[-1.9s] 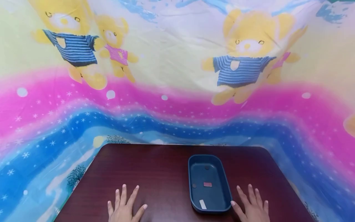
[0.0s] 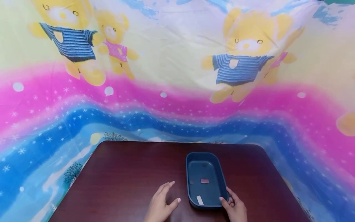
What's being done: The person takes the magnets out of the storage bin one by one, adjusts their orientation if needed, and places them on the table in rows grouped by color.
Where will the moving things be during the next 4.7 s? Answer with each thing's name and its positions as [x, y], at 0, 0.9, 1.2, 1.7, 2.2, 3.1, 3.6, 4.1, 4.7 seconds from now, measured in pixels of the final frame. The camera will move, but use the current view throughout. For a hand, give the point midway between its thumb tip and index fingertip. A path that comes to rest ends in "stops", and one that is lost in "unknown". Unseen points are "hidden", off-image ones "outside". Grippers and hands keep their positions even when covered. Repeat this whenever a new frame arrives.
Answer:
left hand: [179, 192] [197, 183] [197, 178] [203, 171] [208, 167] [210, 175] [206, 184] [205, 184] [207, 186]

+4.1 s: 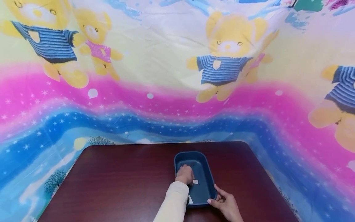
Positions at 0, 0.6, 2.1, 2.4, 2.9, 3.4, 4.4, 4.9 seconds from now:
small rectangular silver magnet: [195, 182] [196, 181] [200, 182] [201, 181] [205, 174] [205, 173] [182, 171] [171, 172]
left hand: [194, 182] [196, 184] [199, 186] [198, 184] [204, 177] [205, 176] [182, 174] [170, 175]

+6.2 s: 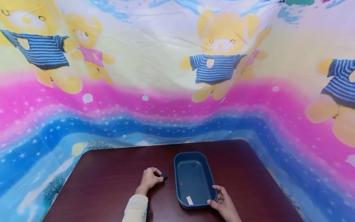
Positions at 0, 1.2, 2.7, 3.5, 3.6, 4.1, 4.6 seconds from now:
small rectangular silver magnet: [189, 200] [189, 200] [189, 200] [189, 200] [189, 200] [192, 200] [196, 199]
left hand: [163, 178] [159, 177] [195, 179] [197, 199] [196, 199] [199, 200] [198, 197]

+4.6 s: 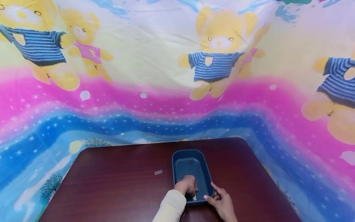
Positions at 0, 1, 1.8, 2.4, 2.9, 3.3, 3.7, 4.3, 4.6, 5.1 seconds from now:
small rectangular silver magnet: [194, 197] [198, 184] [198, 180] [199, 182] [200, 178] [200, 174] [201, 175] [200, 178] [198, 178] [194, 175]
left hand: [195, 195] [198, 184] [200, 183] [199, 185] [201, 180] [201, 177] [202, 178] [201, 180] [200, 180] [195, 178]

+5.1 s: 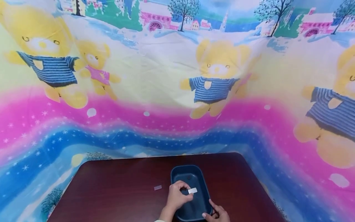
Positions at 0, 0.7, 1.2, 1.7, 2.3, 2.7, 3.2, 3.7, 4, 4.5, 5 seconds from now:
small rectangular silver magnet: [192, 191] [180, 191] [170, 191] [152, 194] [137, 196] [134, 195] [134, 193] [134, 191] stops
left hand: [193, 193] [180, 192] [170, 194] [152, 197] [137, 198] [134, 198] [133, 196] [132, 192] [132, 192] [142, 187] [166, 187]

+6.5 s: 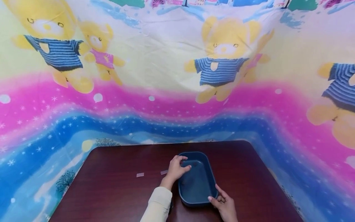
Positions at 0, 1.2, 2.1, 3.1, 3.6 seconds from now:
small round dark magnet: [194, 164] hidden hidden [197, 176] [200, 175]
left hand: [191, 163] [196, 166] [199, 171] [201, 177] [201, 177]

